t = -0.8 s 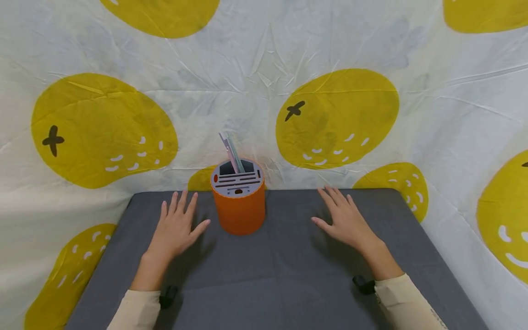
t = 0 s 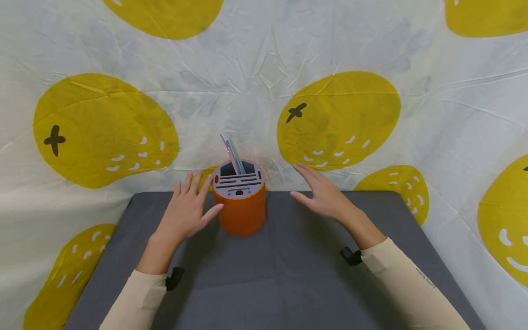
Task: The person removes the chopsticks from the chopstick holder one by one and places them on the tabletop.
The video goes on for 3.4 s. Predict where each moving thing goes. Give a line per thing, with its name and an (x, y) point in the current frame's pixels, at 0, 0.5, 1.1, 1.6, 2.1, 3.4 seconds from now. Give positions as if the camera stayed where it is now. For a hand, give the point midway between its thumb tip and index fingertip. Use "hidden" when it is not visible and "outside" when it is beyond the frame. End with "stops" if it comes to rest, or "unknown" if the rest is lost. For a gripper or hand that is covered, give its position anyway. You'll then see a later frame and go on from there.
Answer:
pale green chopstick: hidden hidden hidden hidden (239, 160) (268, 120)
left hand: (221, 191) (235, 188) (240, 188) (240, 188) unknown
right hand: (298, 180) (274, 160) (253, 151) (242, 150) (241, 152) (271, 112)

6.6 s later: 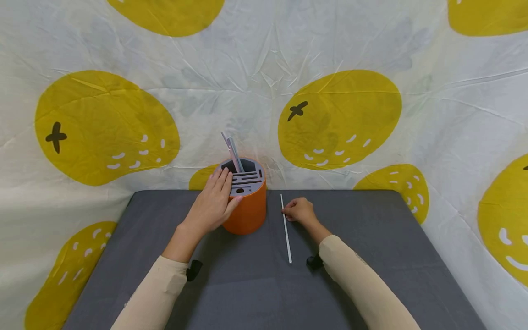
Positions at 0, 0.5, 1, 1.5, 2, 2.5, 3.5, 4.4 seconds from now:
pale green chopstick: hidden hidden hidden hidden hidden (239, 159) (251, 158) (286, 127)
right hand: (288, 213) (288, 198) (275, 171) (252, 151) (241, 148) (239, 150) (253, 140) (301, 104)

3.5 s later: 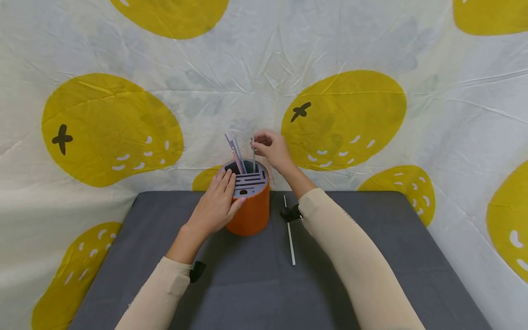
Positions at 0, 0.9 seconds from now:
pale green chopstick: (254, 159) (290, 128)
right hand: (256, 141) (304, 105)

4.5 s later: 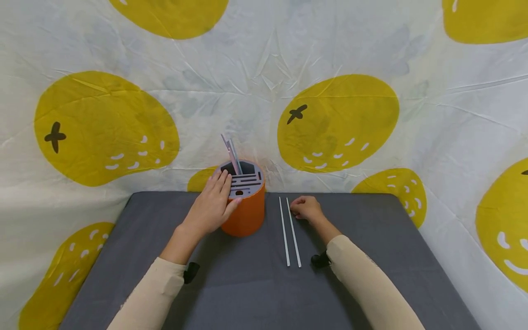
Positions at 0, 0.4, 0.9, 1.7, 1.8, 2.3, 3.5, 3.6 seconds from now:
light blue chopstick: hidden hidden hidden hidden hidden (238, 163) (252, 143) (255, 140)
right hand: (297, 207) (292, 192) (280, 168) (246, 155) (243, 155) (238, 157) (258, 129) (263, 125)

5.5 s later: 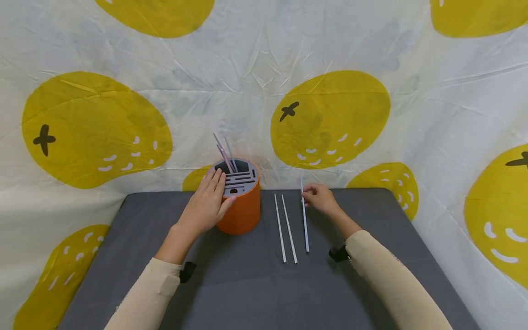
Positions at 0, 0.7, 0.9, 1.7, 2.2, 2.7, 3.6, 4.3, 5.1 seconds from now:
light blue chopstick: (304, 215) (297, 225) (296, 225) (296, 229) stops
right hand: (308, 194) (302, 207) (302, 208) (301, 211) (301, 209) (292, 186) (255, 153) (235, 151) (238, 149)

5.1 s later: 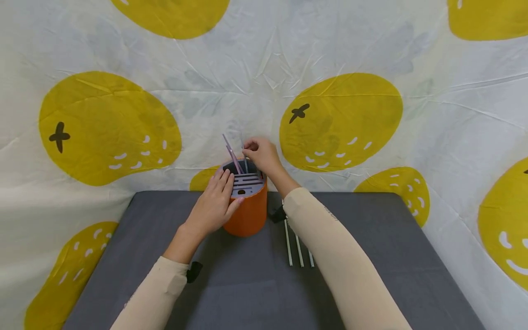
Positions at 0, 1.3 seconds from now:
light blue chopstick: (246, 160) (291, 134)
right hand: (247, 150) (307, 116)

